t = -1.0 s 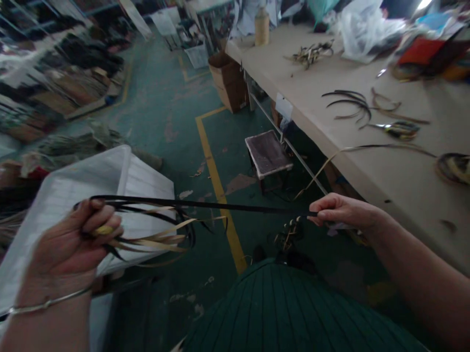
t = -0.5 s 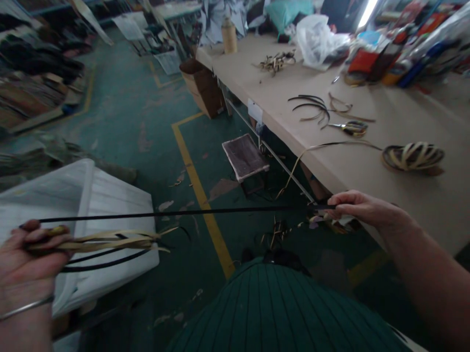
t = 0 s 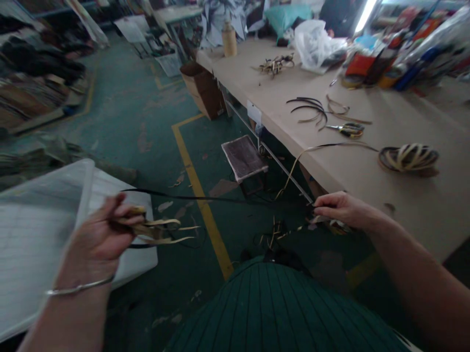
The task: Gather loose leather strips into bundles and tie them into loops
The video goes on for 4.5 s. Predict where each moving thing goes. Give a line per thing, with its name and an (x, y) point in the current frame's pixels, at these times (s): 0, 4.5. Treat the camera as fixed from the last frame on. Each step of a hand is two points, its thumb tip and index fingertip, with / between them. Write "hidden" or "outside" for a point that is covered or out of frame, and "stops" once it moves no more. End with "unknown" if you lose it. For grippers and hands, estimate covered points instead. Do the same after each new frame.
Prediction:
black and tan leather strip bundle: (151, 228) (258, 248)
left hand: (118, 204)/(122, 200) (287, 220)/(279, 229)
right hand: (313, 213)/(318, 219) (335, 239)/(319, 230)

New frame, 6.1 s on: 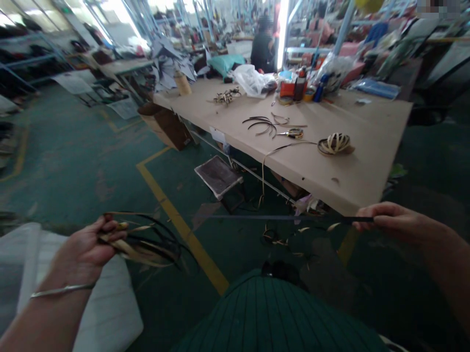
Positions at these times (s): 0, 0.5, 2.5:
black and tan leather strip bundle: (143, 242) (152, 241) (178, 248)
right hand: (370, 219)/(366, 227) (337, 221)/(342, 230) (310, 215)/(307, 218)

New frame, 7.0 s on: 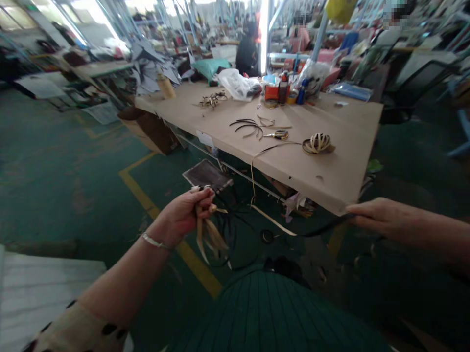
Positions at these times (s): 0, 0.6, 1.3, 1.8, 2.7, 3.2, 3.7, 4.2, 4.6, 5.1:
black and tan leather strip bundle: (214, 225) (253, 234) (243, 234) (242, 233) (240, 233) (234, 236) (236, 239) (228, 241) (222, 230) (210, 222)
left hand: (213, 192)/(208, 196) (267, 207)/(263, 213) (255, 221)/(247, 223) (261, 219)/(251, 223) (265, 227)/(262, 228) (255, 215)/(244, 222) (261, 222)/(251, 226) (250, 224)/(242, 230) (245, 217)/(241, 225) (233, 206)/(225, 211)
right hand: (342, 212)/(345, 220) (262, 217)/(268, 222) (278, 217)/(279, 220) (279, 209)/(267, 214) (279, 208)/(267, 235) (274, 212)/(270, 213) (275, 210)/(269, 219) (252, 234)/(249, 238) (246, 228)/(243, 231) (239, 207)/(241, 222)

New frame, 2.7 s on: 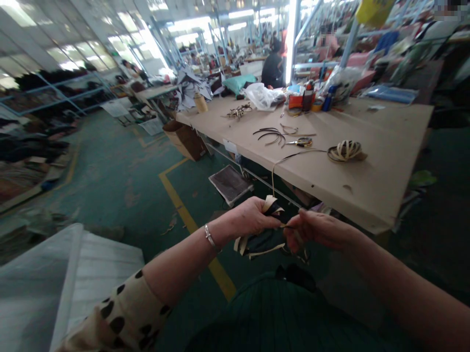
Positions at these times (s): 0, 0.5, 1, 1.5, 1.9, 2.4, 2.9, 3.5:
black and tan leather strip bundle: (260, 230) (255, 232) (256, 234) (249, 235) (245, 223) (235, 215) (236, 208) (218, 210)
left hand: (285, 226)/(281, 228) (275, 215)/(265, 220) (281, 220)/(271, 224) (270, 221)/(263, 227) (266, 214)/(262, 221) (255, 202)/(248, 207) (253, 201)/(247, 204) (225, 204)/(219, 207)
right hand: (299, 210)/(286, 235) (293, 214)/(289, 214) (295, 211)/(289, 221) (272, 232)/(268, 236) (266, 224)/(264, 228) (261, 205)/(262, 220) (257, 212)/(253, 214) (284, 220)/(286, 226)

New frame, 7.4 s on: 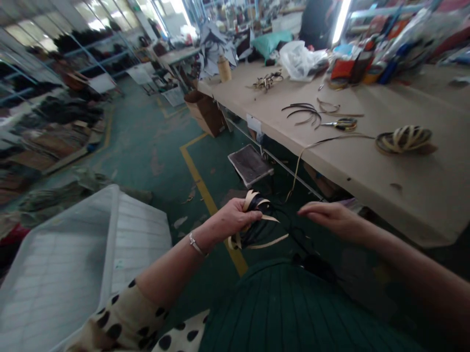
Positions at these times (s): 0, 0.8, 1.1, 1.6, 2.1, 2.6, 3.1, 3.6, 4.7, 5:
black and tan leather strip bundle: (253, 221) (215, 212) (208, 220) (256, 237) (281, 232) (244, 216) (288, 222) (282, 227) (210, 217) (186, 200)
left hand: (265, 217)/(259, 222) (212, 205)/(203, 210) (206, 216)/(199, 218) (262, 210)/(252, 214) (285, 208)/(278, 216) (253, 196)/(254, 197) (296, 204)/(293, 207) (299, 214)/(296, 218) (168, 197)/(178, 200) unknown
right hand: (307, 216)/(300, 217) (360, 227)/(367, 238) (390, 221)/(395, 235) (318, 237)/(320, 243) (298, 227)/(303, 230) (373, 234)/(367, 235) (292, 222)/(290, 222) (299, 224)/(305, 229) (336, 252)/(340, 252) (350, 243)/(346, 245)

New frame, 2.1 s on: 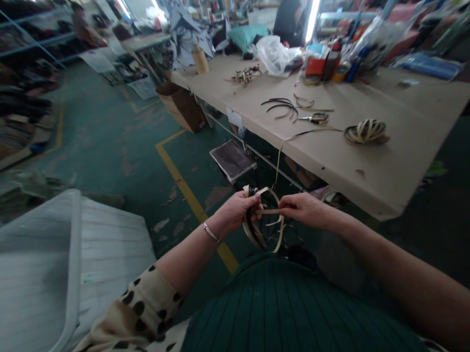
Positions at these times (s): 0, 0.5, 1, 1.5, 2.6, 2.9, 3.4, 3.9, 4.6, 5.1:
black and tan leather strip bundle: (263, 219) (226, 207) (269, 209) (265, 214) (190, 209) (163, 196) (174, 208) (222, 233) (210, 229) (169, 217)
left hand: (266, 195)/(260, 204) (235, 187)/(236, 188) (276, 192)/(273, 195) (279, 201)/(276, 205) (140, 192)/(151, 193) unknown
right hand: (278, 213)/(283, 216) (341, 211)/(337, 213) (273, 209)/(271, 209) (279, 210)/(286, 214) (313, 232)/(316, 232) (323, 222)/(321, 225) unknown

